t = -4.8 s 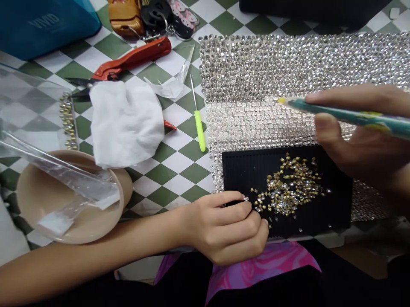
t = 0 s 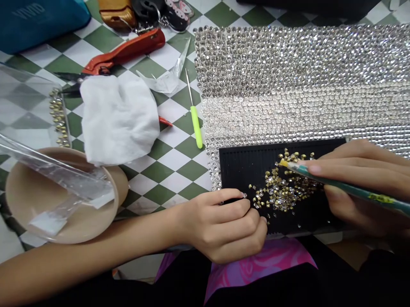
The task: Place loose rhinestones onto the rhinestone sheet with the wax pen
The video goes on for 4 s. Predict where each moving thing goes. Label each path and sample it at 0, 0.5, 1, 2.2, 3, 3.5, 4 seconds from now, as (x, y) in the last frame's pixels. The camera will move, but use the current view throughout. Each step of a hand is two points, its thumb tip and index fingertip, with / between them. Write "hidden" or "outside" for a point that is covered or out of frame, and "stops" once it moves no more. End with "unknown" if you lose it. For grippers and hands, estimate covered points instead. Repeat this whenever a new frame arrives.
green wax pen with yellow tip: hidden hidden (371, 119) hidden (355, 178) (344, 178) (368, 105)

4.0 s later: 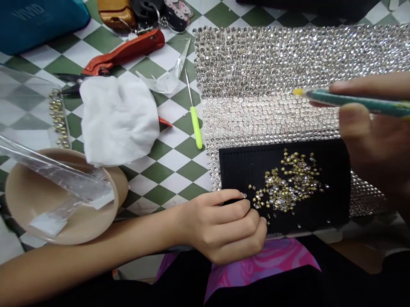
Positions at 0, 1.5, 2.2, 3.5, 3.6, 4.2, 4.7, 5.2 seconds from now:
green wax pen with yellow tip: (368, 105) (389, 97) (369, 130) (377, 121) (376, 121) (368, 126) stops
left hand: (260, 229)/(259, 226) (263, 233)/(266, 223) (260, 238)/(262, 217) (232, 131)/(222, 144) (166, 17)/(164, 41) outside outside unknown
right hand: (336, 111)/(322, 89) (331, 107)/(343, 65) (329, 108)/(336, 98) (341, 100)/(327, 93) (340, 101)/(326, 96) (332, 105)/(320, 99) (330, 107)/(317, 101) (328, 108)/(315, 102)

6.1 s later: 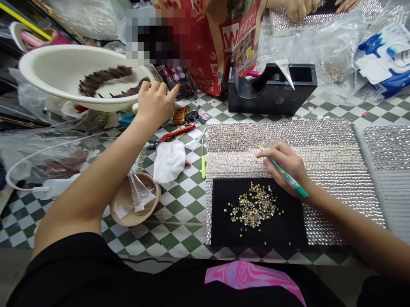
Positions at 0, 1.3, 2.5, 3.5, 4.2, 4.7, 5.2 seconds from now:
green wax pen with yellow tip: (283, 171) (396, 163) (381, 177) (364, 174) (360, 174) stops
left hand: (173, 96)/(179, 84) (174, 93)/(178, 81) (157, 85)/(158, 81) (166, 93)/(165, 71) (175, 109)/(179, 96) (175, 109)/(180, 91) (175, 106)/(179, 88)
right hand: (265, 161)/(258, 159) (349, 151)/(384, 117) (358, 156)/(347, 144) (342, 160)/(332, 146) (338, 160)/(329, 148) stops

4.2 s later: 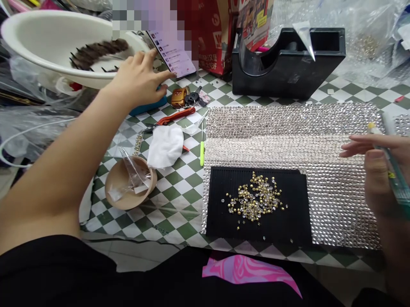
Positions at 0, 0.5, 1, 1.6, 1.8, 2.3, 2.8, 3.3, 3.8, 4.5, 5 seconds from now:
green wax pen with yellow tip: (392, 169) (391, 169) (389, 171) (387, 172) (387, 171) (387, 172) (386, 171) (385, 172) (385, 172) (383, 172) (381, 174)
left hand: (173, 87)/(178, 75) (173, 88)/(179, 68) (173, 84)/(178, 64) (173, 83)/(169, 52) (175, 83)/(171, 55) (177, 83)/(163, 62) (175, 84)/(169, 67) (176, 85)/(173, 69) (176, 87)/(168, 67) unknown
right hand: (362, 151)/(353, 136) (363, 151)/(349, 138) (359, 152)/(349, 138) (358, 153)/(350, 137) (358, 154)/(349, 137) (358, 153)/(348, 137) (357, 154)/(347, 138) (356, 154)/(347, 138) (355, 156)/(346, 138) (350, 156)/(351, 131) (346, 157)/(355, 136)

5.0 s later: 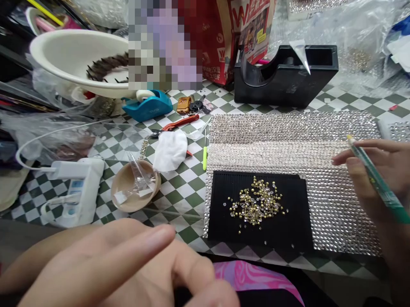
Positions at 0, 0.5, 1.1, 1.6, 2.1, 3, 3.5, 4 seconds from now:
green wax pen with yellow tip: (376, 178) (372, 183) (331, 201) (333, 166) (290, 150) (291, 153) (291, 154) (305, 189)
right hand: (343, 162)/(351, 142) (339, 183)/(326, 175) (297, 192)/(288, 190) (301, 165)/(294, 156) (268, 148)/(263, 145) (270, 151)/(264, 144) (270, 151)/(262, 145) (278, 185)/(270, 183)

